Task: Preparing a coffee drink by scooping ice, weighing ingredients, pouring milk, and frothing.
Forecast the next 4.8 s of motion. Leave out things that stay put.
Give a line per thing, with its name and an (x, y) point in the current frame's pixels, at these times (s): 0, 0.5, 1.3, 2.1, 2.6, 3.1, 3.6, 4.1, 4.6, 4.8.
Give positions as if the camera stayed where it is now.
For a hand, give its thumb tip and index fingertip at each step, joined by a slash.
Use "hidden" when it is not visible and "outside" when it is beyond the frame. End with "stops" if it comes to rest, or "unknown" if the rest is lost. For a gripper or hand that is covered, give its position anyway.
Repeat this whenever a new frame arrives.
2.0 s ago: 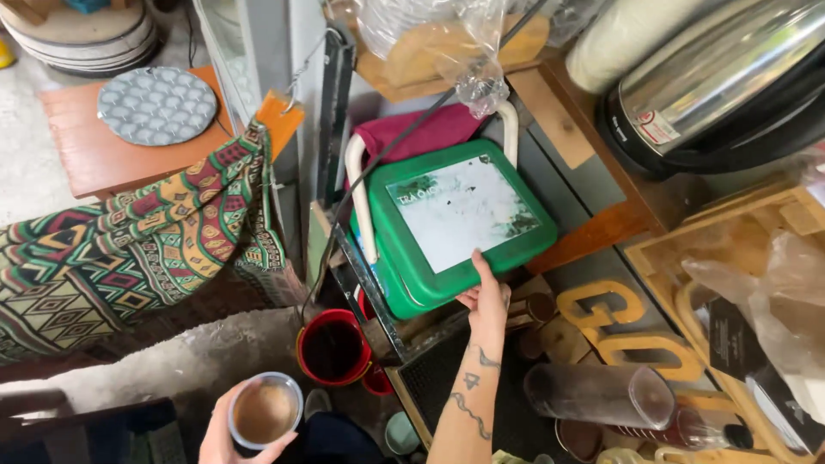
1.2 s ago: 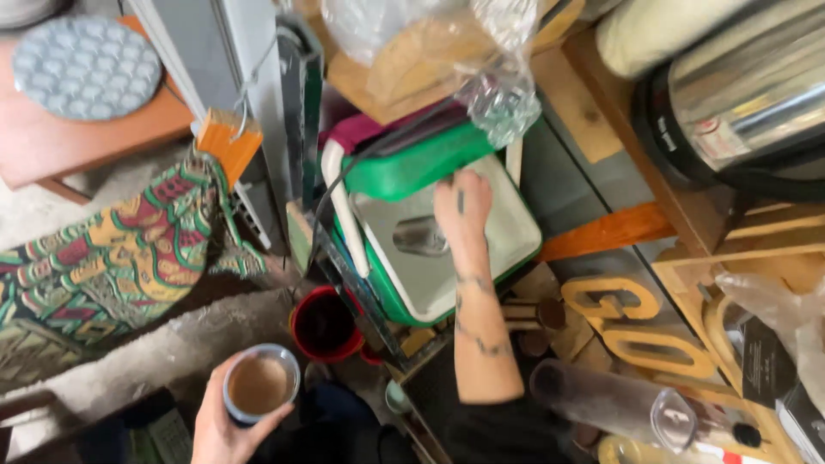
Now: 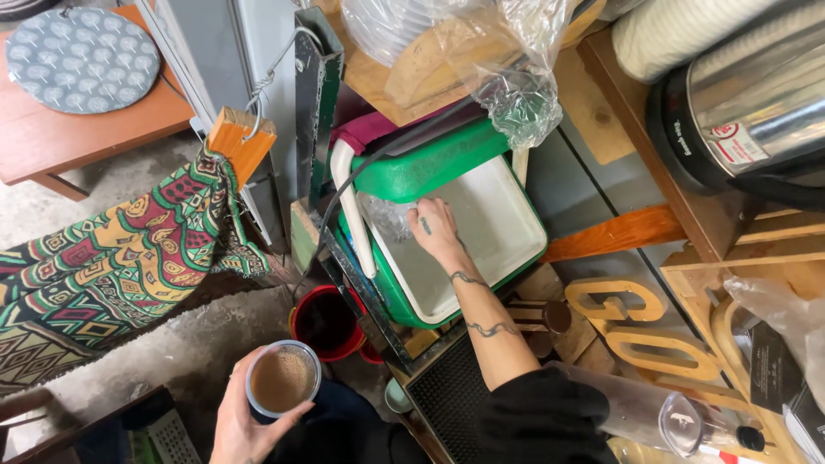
plastic cup of coffee: (282, 380) (277, 374) (278, 367) (353, 311) (344, 293) (332, 314) (332, 317) (330, 322) (397, 370) (412, 415)
metal ice scoop: (393, 219) (390, 215) (390, 215) (449, 219) (399, 266) (404, 274) (397, 286) (439, 257) (424, 253) (424, 253)
left hand: (308, 406)/(271, 351) (305, 401)/(268, 345) (306, 394)/(269, 336) (376, 344)/(346, 284) (370, 324)/(328, 268) (363, 345)/(319, 280) (365, 355)/(323, 291) (362, 361)/(320, 293) (417, 411)/(396, 331) (417, 463)/(421, 384)
right hand: (414, 210)/(424, 221) (412, 207)/(426, 224) (412, 207)/(427, 223) (482, 220)/(493, 232) (446, 249)/(459, 267) (453, 260)/(470, 280) (445, 264)/(469, 286) (474, 248)/(494, 271) (535, 343)/(534, 330) outside

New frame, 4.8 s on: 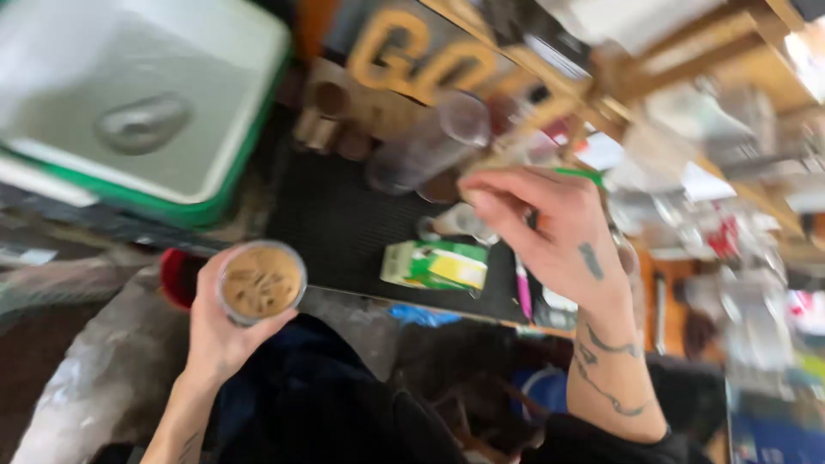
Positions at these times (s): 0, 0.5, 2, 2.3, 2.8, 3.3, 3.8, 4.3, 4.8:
plastic cup of coffee: (260, 284) (475, 376) (681, 278) stops
clear plastic mixing cup: hidden (615, 263) (615, 263) (615, 263) (621, 266) (632, 281) stops
left hand: (291, 315)/(242, 253) (461, 412)/(464, 346) (558, 342)/(559, 332) (545, 334)/(547, 324) (545, 330)/(546, 318) (543, 326)/(546, 315) (569, 343)/(569, 338) (530, 376)/(531, 354) (543, 374)/(540, 363)
right hand: (473, 199)/(462, 195) (508, 426)/(526, 346) (558, 326)/(567, 335) (558, 322)/(567, 329) (580, 286)/(601, 258) (564, 322)/(572, 325) (560, 325)/(565, 340) (647, 351)/(641, 356) (727, 263)/(741, 223)

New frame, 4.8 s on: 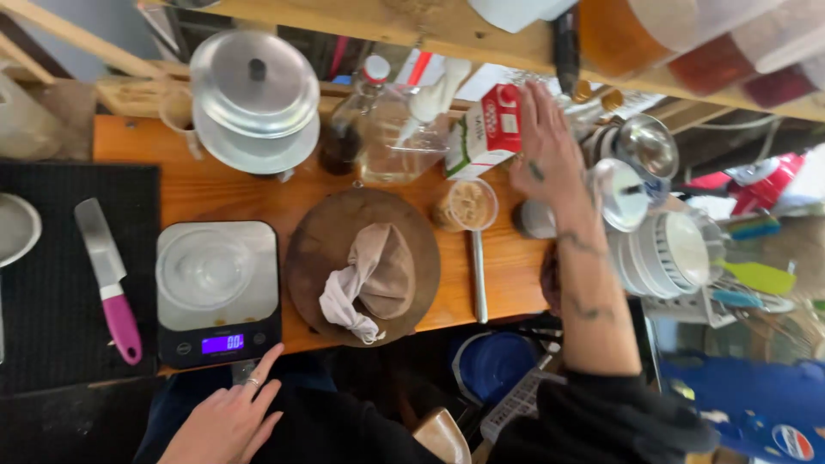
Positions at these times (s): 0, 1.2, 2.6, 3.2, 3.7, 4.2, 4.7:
red and white milk carton: (487, 130) (593, 384) (289, 371) (288, 329) (288, 316) (295, 308) (292, 305)
left hand: (276, 413)/(266, 399) (284, 412)/(278, 378) (286, 338)/(258, 296) (271, 298)/(257, 255) (273, 254)/(257, 246) (286, 260)/(264, 245) (287, 257)/(263, 244)
right hand: (528, 163)/(523, 91) (634, 351)/(632, 326) (265, 442)/(270, 293) (253, 380)/(257, 257) (257, 360)/(258, 251) (273, 349)/(264, 260) (272, 347)/(265, 258)

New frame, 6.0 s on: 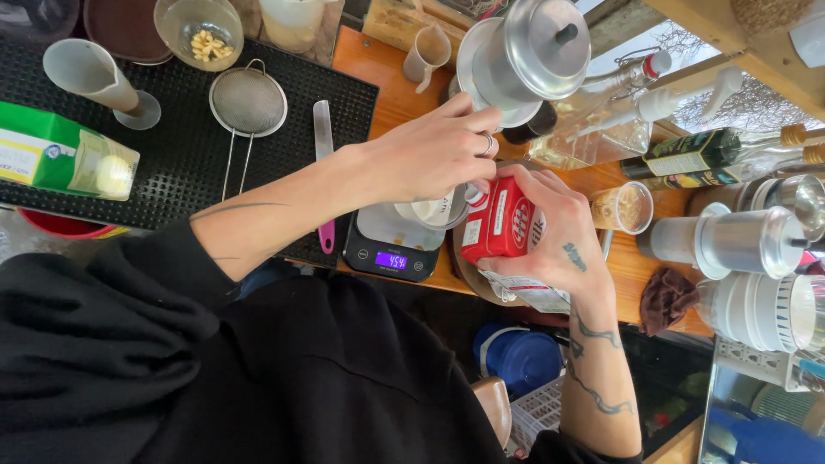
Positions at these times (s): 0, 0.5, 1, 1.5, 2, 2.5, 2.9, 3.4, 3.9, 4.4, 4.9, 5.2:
red and white milk carton: (509, 235) (506, 235) (506, 233) (507, 244) (534, 320) (633, 408) (788, 263) (685, 153) (670, 139) stops
left hand: (495, 185)/(473, 174) (482, 181)/(467, 178) (499, 192)/(473, 178) (497, 199)/(485, 195) (531, 291)/(537, 276) (556, 315)/(574, 300) (438, 303)/(450, 299) (397, 313)/(403, 303) (403, 319)/(395, 315) (408, 334)/(400, 317) (295, 303)/(285, 309) (158, 299)/(170, 298)
right hand: (470, 266)/(495, 176) (469, 269)/(489, 188) (471, 268)/(493, 180) (473, 283)/(501, 186) (505, 365)/(543, 269) (651, 459)/(641, 358) (750, 279)/outside (663, 146)/(744, 150) (650, 126)/(727, 135) (663, 133)/(721, 148) (151, 253)/(169, 174) (7, 198)/(45, 131)

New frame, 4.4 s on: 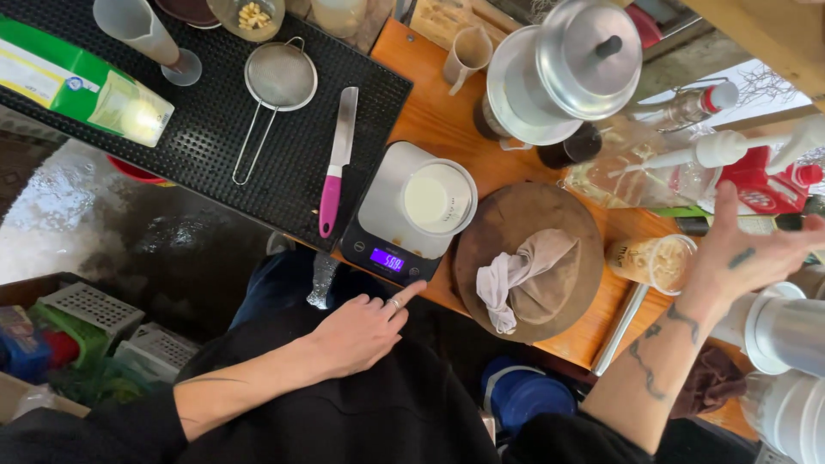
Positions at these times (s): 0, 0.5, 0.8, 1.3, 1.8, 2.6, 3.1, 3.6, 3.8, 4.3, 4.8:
green condensed milk carton: (80, 86) (80, 86) (98, 95) (378, 306) (476, 317) (494, 303) (491, 300) (483, 305) (482, 305) (483, 296) (485, 297)
left hand: (395, 337)/(391, 318) (289, 277)/(280, 281) (164, 242)/(176, 244) (288, 284)/(349, 250) (427, 310)/(456, 319) (437, 305)/(457, 292) (436, 303)/(448, 294) (436, 304)/(450, 308) (436, 305)/(452, 309) (429, 304)/(435, 286) (431, 305)/(438, 293)
right hand: (731, 182)/(801, 211) (149, 192)/(182, 122) (42, 116)/(85, 63) (346, 317)/(435, 287) (477, 261)/(510, 265) (492, 271)/(536, 261) (491, 270)/(525, 258) (478, 251)/(509, 249) (475, 252)/(505, 250) (503, 275)/(523, 259) (502, 272)/(522, 256)

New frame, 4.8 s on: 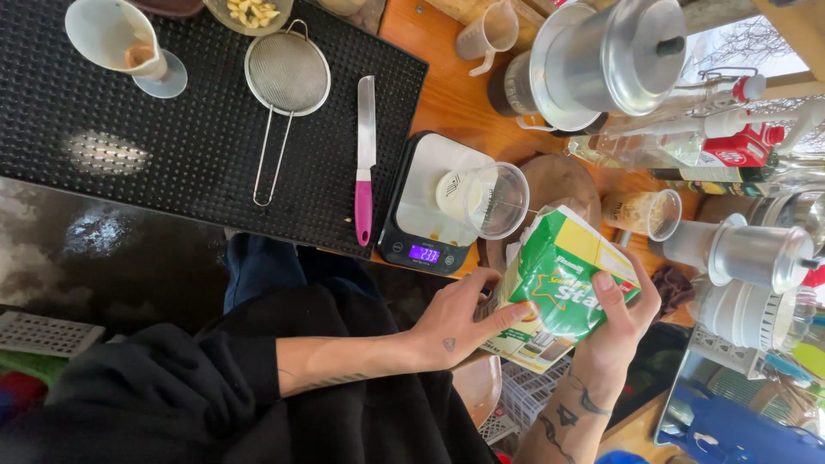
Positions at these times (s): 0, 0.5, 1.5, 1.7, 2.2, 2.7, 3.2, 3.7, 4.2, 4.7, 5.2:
green condensed milk carton: (561, 289) (552, 290) (545, 289) (546, 289) (537, 289) (535, 291) (418, 276) outside outside stops
mint green milk frother: outside outside outside outside outside outside outside outside outside outside (622, 184)
left hand: (528, 311)/(505, 287) (520, 303)/(505, 293) (504, 326)/(487, 276) (500, 328)/(488, 273) (493, 326)/(481, 275) (489, 327)/(479, 273) (330, 320)/(346, 238) (39, 265)/(41, 255) (254, 242)/(258, 221) (299, 234)/(303, 221) (393, 223)/(397, 225)
right hand: (593, 273)/(597, 251) (563, 257)/(577, 250) (603, 285)/(592, 254) (604, 286)/(584, 248) (595, 282)/(572, 240) (600, 288)/(574, 249) (435, 300)/(455, 228) outside outside outside (642, 216)/(599, 162)

